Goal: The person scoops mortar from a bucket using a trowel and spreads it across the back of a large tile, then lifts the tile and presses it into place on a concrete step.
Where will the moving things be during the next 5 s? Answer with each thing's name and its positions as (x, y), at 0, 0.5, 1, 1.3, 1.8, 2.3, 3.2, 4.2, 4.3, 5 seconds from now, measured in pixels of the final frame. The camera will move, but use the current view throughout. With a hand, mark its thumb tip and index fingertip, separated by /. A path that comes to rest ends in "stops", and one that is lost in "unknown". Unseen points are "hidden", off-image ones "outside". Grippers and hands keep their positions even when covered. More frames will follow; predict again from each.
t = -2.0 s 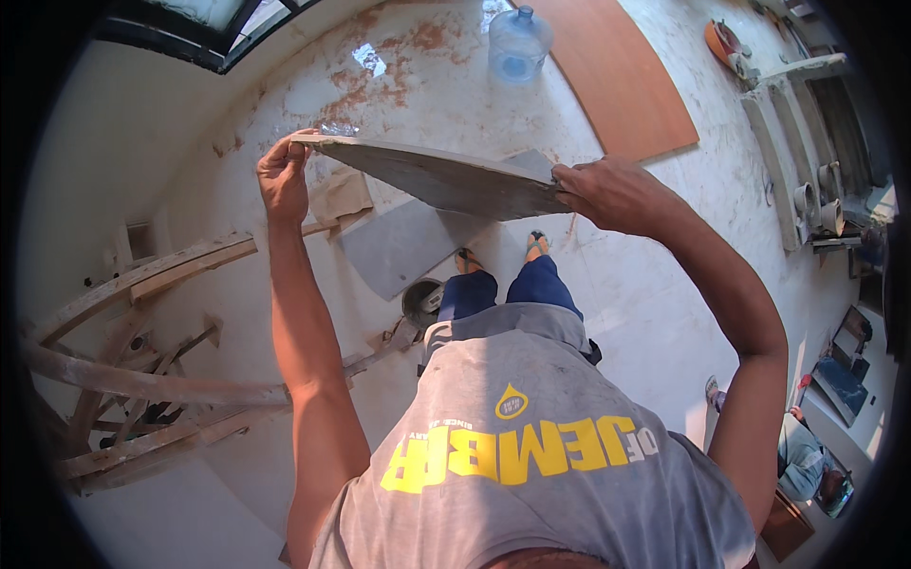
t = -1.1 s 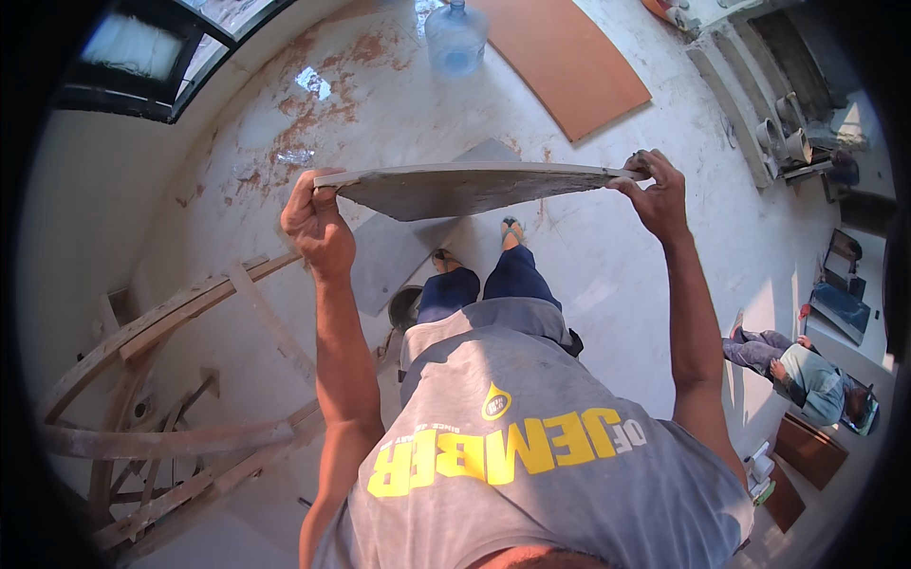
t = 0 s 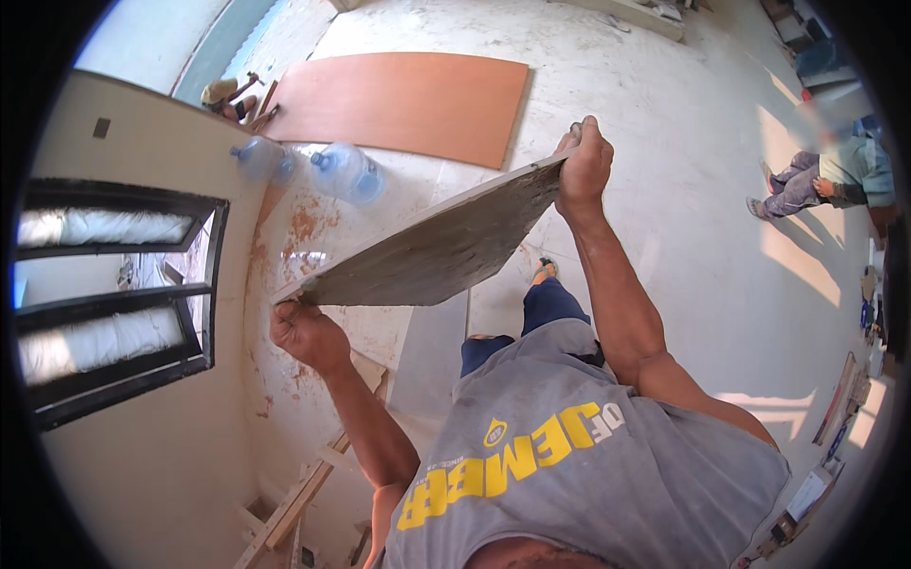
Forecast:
large gray tile: (434, 249) (608, 33) outside outside outside hidden hidden hidden hidden hidden
left hand: (283, 296)/(307, 303) outside outside outside outside unknown
right hand: (594, 118)/(579, 149) (764, 54)/(745, 49) (829, 83)/(820, 79) (831, 84)/(824, 90) (794, 24)/(792, 34) unknown

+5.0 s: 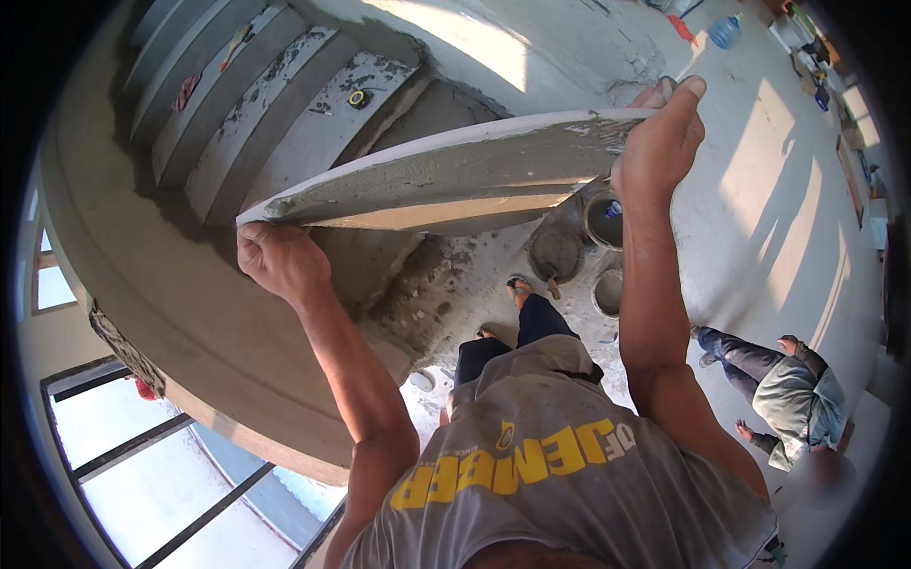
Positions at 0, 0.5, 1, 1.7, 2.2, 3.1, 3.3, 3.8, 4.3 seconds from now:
large gray tile: (448, 178) (427, 274) (425, 347) (444, 378) (458, 376) (536, 394) (526, 387) (409, 353) (392, 365)
left hand: (242, 223)/(269, 214) (252, 312)/(268, 283) (295, 421)/(275, 381) (299, 415)/(290, 393) (282, 409)/(275, 384) unknown
right hand: (702, 86)/(644, 107) (695, 253)/(624, 260) (615, 466)/(568, 443) (572, 487)/(551, 458) (524, 491)/(500, 463) (467, 466)/(469, 444) (442, 482)/(459, 450) (441, 478)/(439, 454) (446, 473)/(421, 472)

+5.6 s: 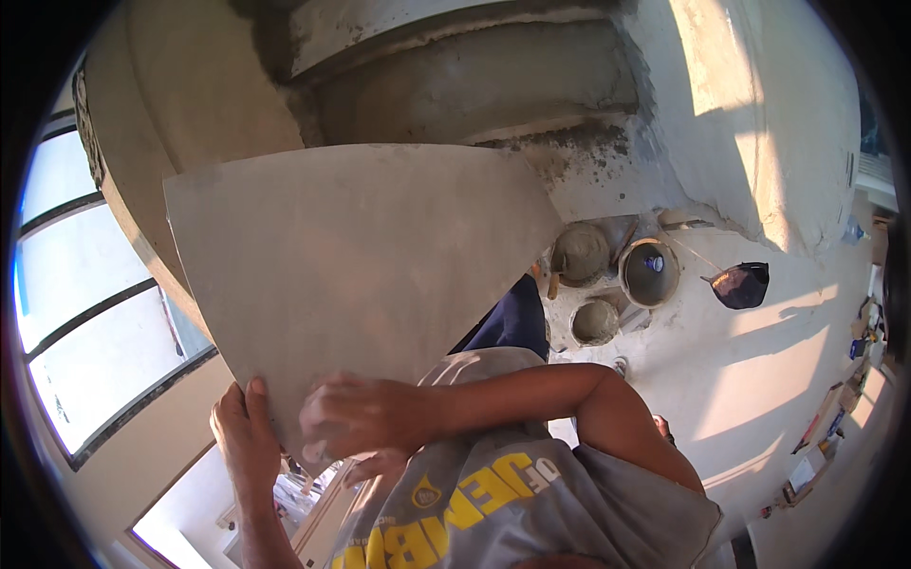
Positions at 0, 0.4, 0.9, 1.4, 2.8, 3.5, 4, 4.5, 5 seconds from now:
large gray tile: (363, 263) (357, 256) (368, 265) (389, 274) (443, 291) (478, 284) (519, 287) (508, 285) (492, 276)
left hand: (254, 382)/(261, 406) (243, 388)/(245, 404) (239, 406)/(257, 430) (243, 415)/(265, 430) (264, 382)/(274, 392) (279, 306)/(278, 327) (316, 280)/(324, 293) (307, 264)/(309, 277) (337, 279)/(344, 296)
right hand: (343, 462)/(321, 437) (468, 146)/(479, 139) (452, 161)/(461, 160) (442, 169)/(464, 177) (530, 176)/(555, 193) (596, 203)/(609, 222) (607, 203)/(621, 226) (597, 211)/(610, 237) (618, 195)/(641, 222)

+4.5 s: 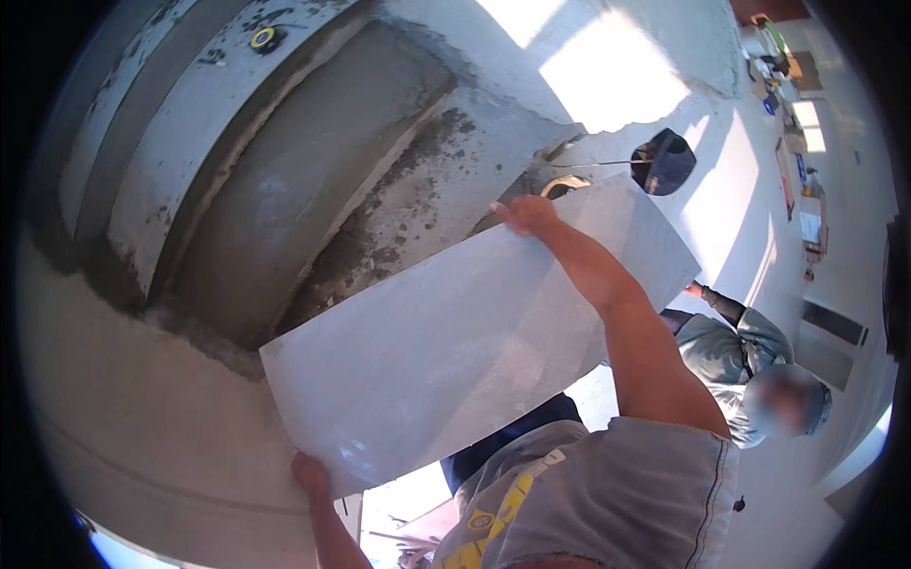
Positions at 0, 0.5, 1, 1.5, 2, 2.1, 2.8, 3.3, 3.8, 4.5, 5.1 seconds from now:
large gray tile: (470, 334) (451, 340) (478, 335) (527, 327) (471, 310) (447, 294) (320, 231) (317, 212) (280, 224) (261, 205) (262, 208)
left hand: (294, 449)/(305, 456) (328, 440)/(345, 447) (338, 439)/(347, 441) (351, 449)/(366, 450) (354, 419)/(378, 418) (341, 413)/(364, 411) (282, 357)/(303, 355) (283, 370)/(303, 369) (261, 355)/(283, 353) (249, 342)/(270, 342) (249, 336)/(271, 339)
right hand: (492, 206)/(519, 216) (501, 179)/(538, 183) (494, 180)/(531, 183) (488, 206)/(530, 216) (432, 100)/(511, 97) (380, 69)/(469, 53) (285, 33)/(350, 5) (242, 70)/(293, 39) (239, 61)/(286, 30) (225, 67)/(266, 36) (231, 67)/(271, 36)

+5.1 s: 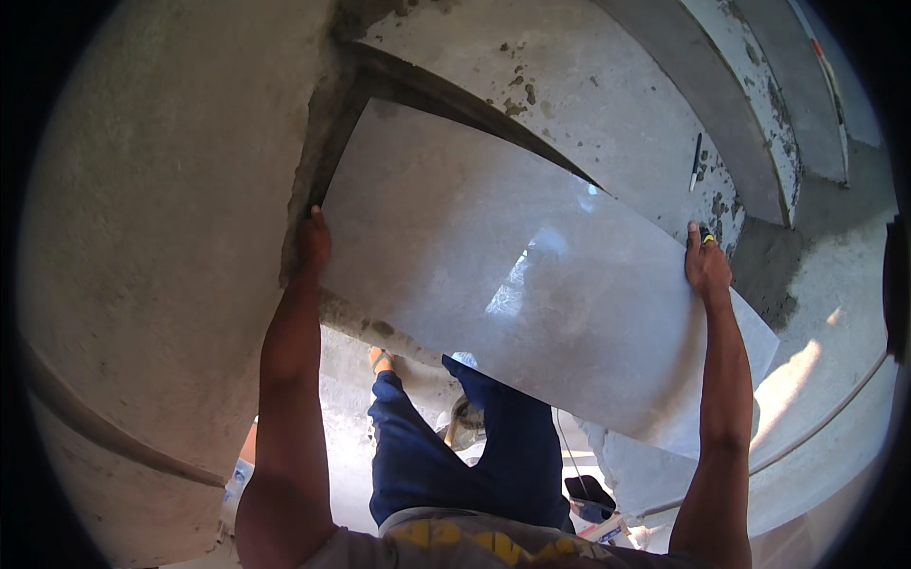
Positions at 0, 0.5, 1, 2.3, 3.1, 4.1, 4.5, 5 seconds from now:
large gray tile: (527, 263) (526, 268) (525, 268) (540, 287) (542, 292) (530, 278) (551, 284) (546, 287)
left hand: (316, 205)/(320, 230) (318, 202)/(322, 226) (334, 274)/(320, 271) (382, 307)/(388, 295) (372, 291)/(380, 281) (372, 295)/(385, 286) (385, 285)/(396, 275) (377, 287)/(388, 279)
right hand: (692, 222)/(702, 250) (693, 226)/(706, 258) (695, 230)/(706, 263) (660, 236)/(662, 266) (644, 242)/(637, 264) (645, 247)/(649, 251) (639, 249)/(648, 253) (630, 253)/(641, 259)

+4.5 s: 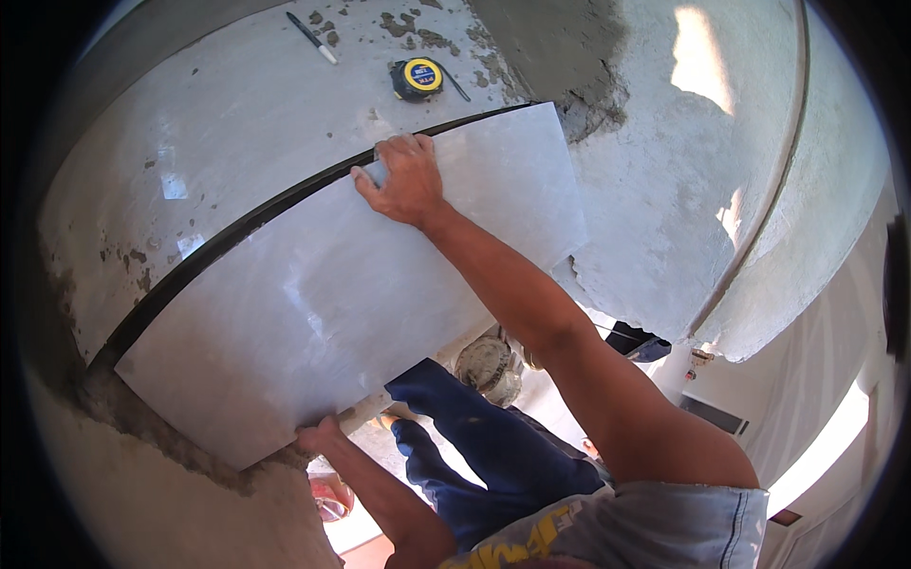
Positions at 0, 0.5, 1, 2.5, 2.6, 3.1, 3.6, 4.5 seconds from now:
large gray tile: (356, 284) (360, 287) (365, 286) (342, 310) (334, 316) (325, 306) (330, 308) (392, 284)
right hand: (361, 174)/(379, 160) (363, 185)/(386, 168) (361, 195)/(394, 174) (367, 212)/(407, 169) (376, 200)/(414, 156) (370, 187)/(409, 144) (364, 180)/(404, 143) (364, 205)/(404, 184)

